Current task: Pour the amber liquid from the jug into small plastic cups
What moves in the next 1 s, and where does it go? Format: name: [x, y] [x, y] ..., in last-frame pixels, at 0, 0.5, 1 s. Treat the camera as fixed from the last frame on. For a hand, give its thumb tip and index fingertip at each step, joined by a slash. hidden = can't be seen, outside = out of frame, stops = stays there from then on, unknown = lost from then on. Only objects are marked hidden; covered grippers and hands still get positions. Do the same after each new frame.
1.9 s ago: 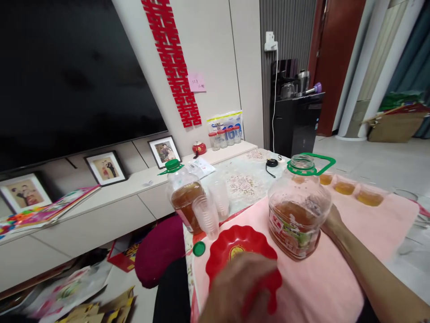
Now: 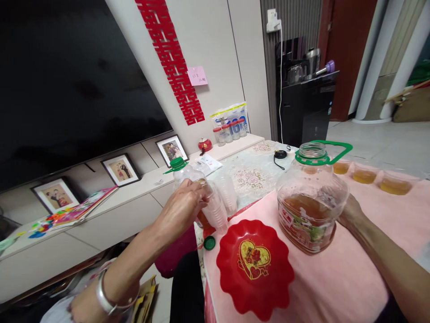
small clear plastic cup: [210, 199] [246, 236] [246, 243]
left hand: [205, 199]/[206, 205] [241, 243]/[242, 250] [249, 250]/[246, 257]

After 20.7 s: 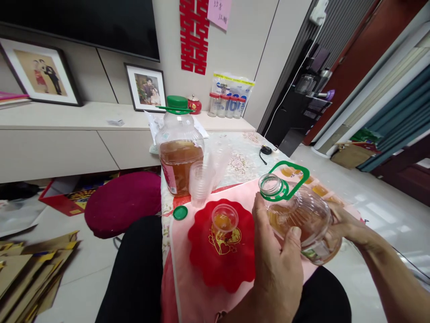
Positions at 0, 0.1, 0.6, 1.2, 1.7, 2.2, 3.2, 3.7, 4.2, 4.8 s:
open clear plastic jug with green handle: hidden hidden hidden [311, 192] [291, 183] [287, 180] stops
small clear plastic cup: [224, 222] [224, 222] [224, 222] [224, 222] [223, 221] [221, 220] [208, 218] [206, 220] stops

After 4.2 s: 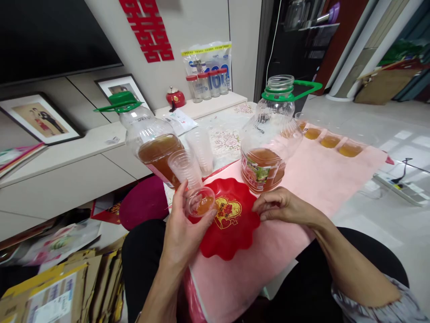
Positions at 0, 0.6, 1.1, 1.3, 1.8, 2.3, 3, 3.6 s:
small clear plastic cup: [201, 203] [195, 203] [195, 202] [195, 203] [196, 201] [206, 206] [208, 209] [218, 216]
left hand: [215, 206]/[186, 180] [210, 205]/[177, 177] [209, 205]/[177, 176] [209, 206]/[176, 177] [211, 204]/[179, 177] [219, 207]/[192, 182] [222, 211]/[193, 185] [230, 220]/[202, 187]
right hand: [259, 220]/[254, 215] [257, 223]/[252, 218] [257, 218]/[254, 214] [257, 217]/[254, 213] [256, 219]/[252, 215] [262, 224]/[247, 213] [266, 226]/[258, 217] [242, 215]/[246, 220]

